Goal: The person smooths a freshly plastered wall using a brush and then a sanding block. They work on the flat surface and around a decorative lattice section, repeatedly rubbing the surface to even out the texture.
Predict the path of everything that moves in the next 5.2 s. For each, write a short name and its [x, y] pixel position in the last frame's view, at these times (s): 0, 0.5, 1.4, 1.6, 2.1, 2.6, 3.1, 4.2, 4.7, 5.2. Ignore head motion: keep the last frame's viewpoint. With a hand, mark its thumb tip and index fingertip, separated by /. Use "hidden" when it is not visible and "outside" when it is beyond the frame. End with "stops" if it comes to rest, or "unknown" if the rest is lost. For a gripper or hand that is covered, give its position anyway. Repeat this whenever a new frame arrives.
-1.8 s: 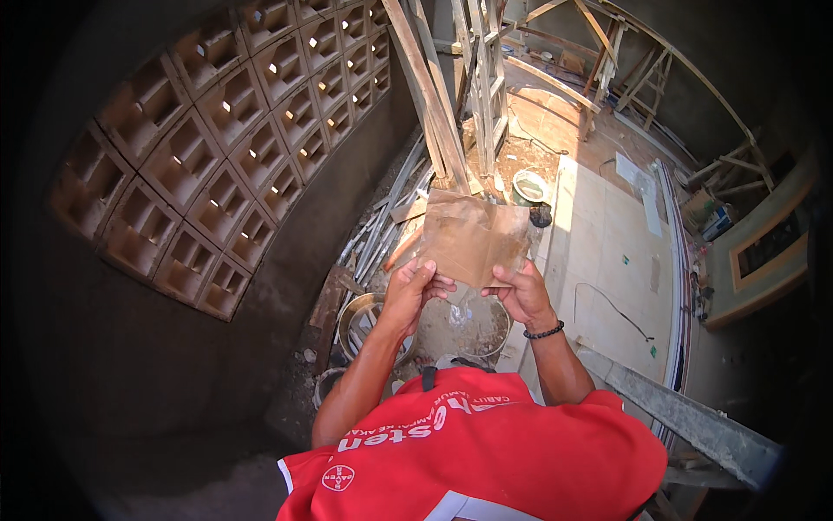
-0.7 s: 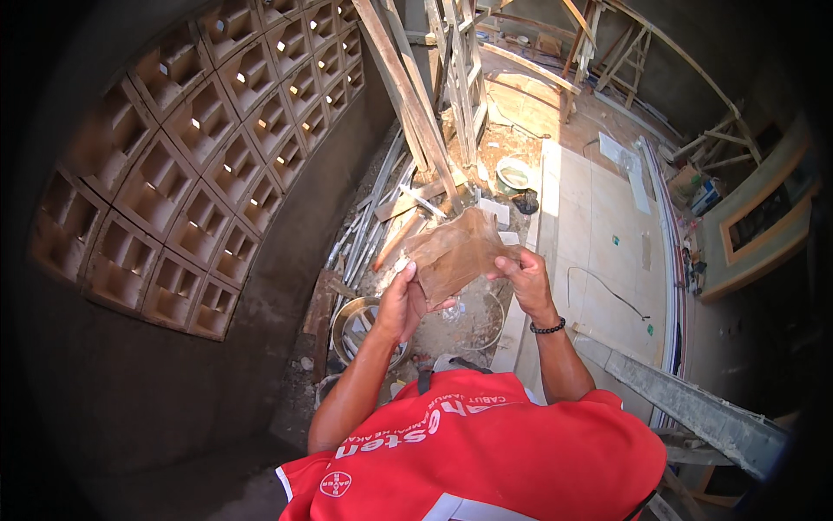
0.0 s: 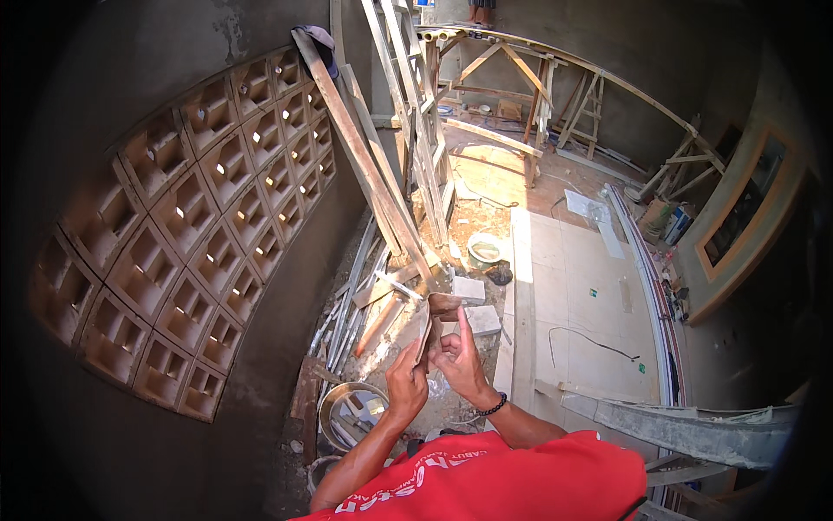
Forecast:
folded brown paper sheet: [433, 326] [416, 348] [435, 314] [439, 314] [425, 321] [428, 324] [419, 305] [438, 334] [430, 347] [428, 328]
left hand: [419, 361]/[419, 342] [376, 357]/[377, 345] [429, 346]/[411, 330] [443, 352]/[420, 331] [412, 349]/[387, 330] [400, 353]/[379, 333] [386, 344]/[353, 324] [411, 355]/[396, 324] [400, 351]/[380, 316] [390, 349]/[349, 321]
right hand: [436, 352]/[465, 309] [459, 350]/[454, 307] [458, 341]/[465, 321] [440, 358]/[453, 323] [451, 350]/[444, 338] [461, 336]/[453, 329] [472, 333]/[464, 317] [471, 307]/[475, 286] [466, 318]/[456, 304] [472, 308]/[469, 277]

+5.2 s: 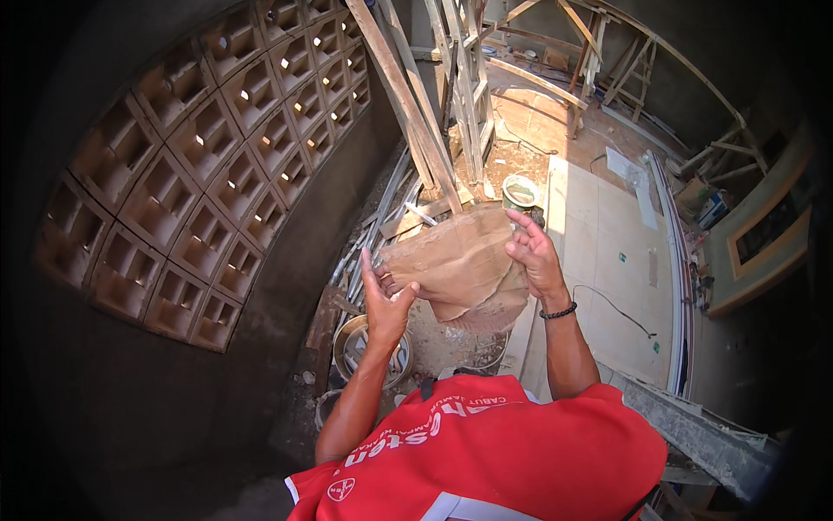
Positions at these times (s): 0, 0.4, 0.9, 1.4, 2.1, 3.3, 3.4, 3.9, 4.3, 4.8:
folded brown paper sheet: [456, 264] [460, 294] [466, 298] [449, 322] [430, 308] [371, 288] [369, 283] [372, 276] [358, 277] [330, 291]
left hand: [412, 283]/[371, 250] [444, 295]/[445, 275] [444, 295]/[447, 284] [435, 292]/[435, 283] [398, 265]/[394, 263] [361, 296]/[368, 287] [353, 294]/[364, 286] [367, 304]/[371, 292] [342, 327]/[342, 319] [331, 336]/[337, 333]
right hand: [505, 248]/[505, 214] [486, 259]/[475, 218] [493, 277]/[475, 245] [456, 282]/[450, 252] [451, 301]/[447, 288] [409, 308]/[404, 300] [409, 313]/[403, 295] [408, 284]/[404, 280] [387, 288]/[390, 286] [364, 292]/[361, 292]

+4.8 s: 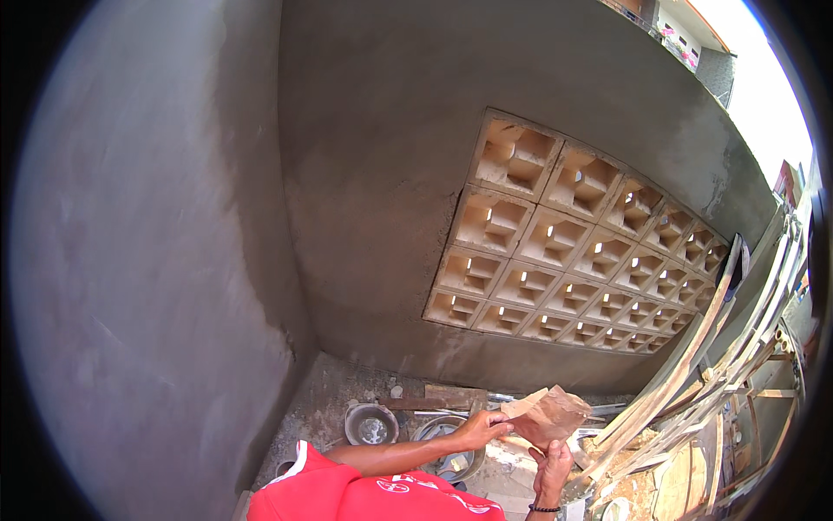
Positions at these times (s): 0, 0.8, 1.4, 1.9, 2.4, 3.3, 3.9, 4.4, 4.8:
folded brown paper sheet: [547, 415] [543, 410] [524, 430] [503, 437] [516, 436] [450, 425] [418, 416] [428, 396] [423, 395]
left hand: [511, 428]/[510, 431] [503, 426]/[500, 413] [503, 425]/[513, 416] [504, 416]/[516, 404] [493, 422]/[501, 409] [444, 383]/[447, 397] [423, 365]/[423, 369] [407, 373]/[405, 382] [400, 366]/[402, 359]
right hand: [556, 441]/[549, 438] [554, 436]/[547, 437] [544, 443]/[543, 430] [522, 445]/[525, 430] [533, 442]/[543, 432] [461, 434]/[468, 412] [428, 417]/[429, 400] [440, 413]/[439, 391] [433, 408]/[426, 388]

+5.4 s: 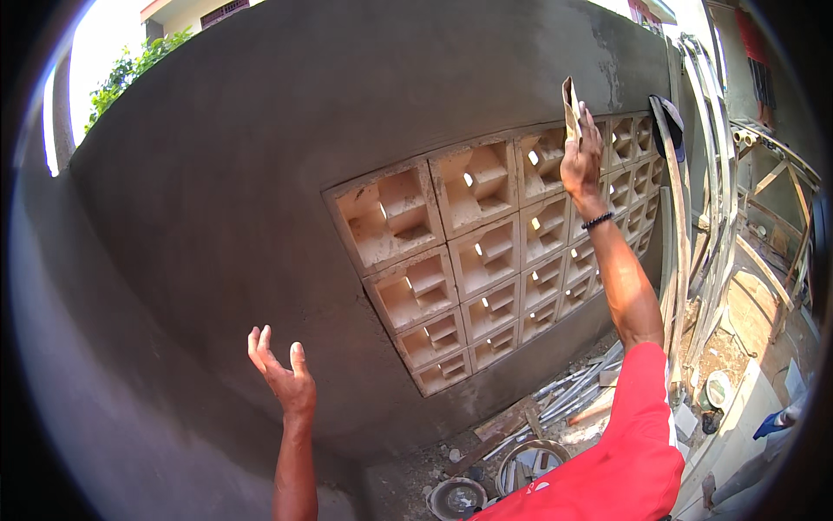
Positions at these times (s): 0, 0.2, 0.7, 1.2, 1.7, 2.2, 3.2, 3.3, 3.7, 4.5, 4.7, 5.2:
folded brown paper sheet: [571, 111] [535, 39] [556, 45] [562, 52] [579, 86] [547, 62] [546, 52] [471, 61] [575, 65] [605, 50] [563, 79] [516, 61]
left hand: [294, 344]/[265, 325] [294, 255]/[256, 239] [305, 239]/[261, 226] [301, 236]/[262, 224] [293, 236]/[257, 224] [290, 245]/[253, 233] [285, 248]/[249, 237] [280, 252]/[245, 239] unknown
right hand: [573, 137]/[581, 104] [531, 51]/[546, 32] [525, 42]/[545, 25] [517, 36]/[534, 18] [557, 74]/[575, 67] [512, 55]/[534, 38] [521, 59]/[533, 38] [463, 76]/[467, 46] [556, 65]/[566, 50] [586, 32]/[585, 25] [538, 84]/[553, 64] [534, 57]/[550, 39]

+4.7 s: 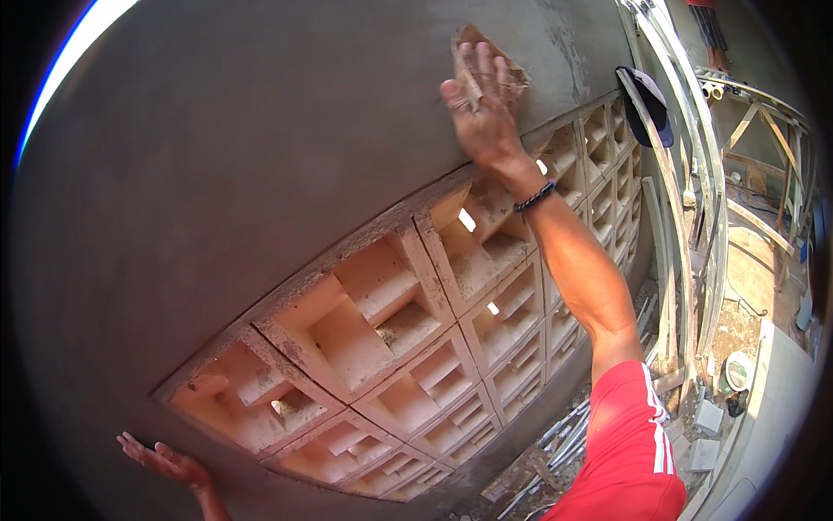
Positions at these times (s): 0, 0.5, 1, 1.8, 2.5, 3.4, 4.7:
folded brown paper sheet: [488, 65] [398, 57] [549, 49] [583, 46] [560, 78] [494, 29] outside
right hand: [443, 87]/[466, 45] [425, 39]/[451, 5] [519, 30]/[536, 22] [562, 26]/[574, 24] [536, 73]/[546, 54] [443, 23]/outside outside

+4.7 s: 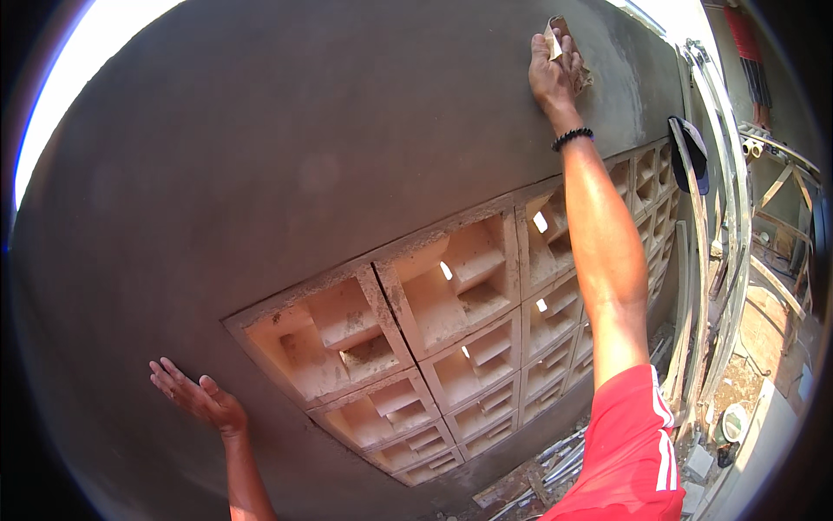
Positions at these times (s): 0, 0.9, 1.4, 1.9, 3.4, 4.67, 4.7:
folded brown paper sheet: [566, 52] outside [371, 0] [214, 58] [491, 106] [480, 148] [427, 161]
left hand: [203, 379]/[163, 360] [192, 388]/[153, 367] [194, 388]/[153, 368] [202, 378]/[158, 360] [168, 393]/[135, 382] [158, 394]/[127, 382] [157, 394]/[126, 382]
right hand: [529, 38]/[547, 28] outside outside [151, 110]/[177, 48] [439, 84]/[480, 62] [410, 120]/[459, 97] [356, 140]/[410, 103]

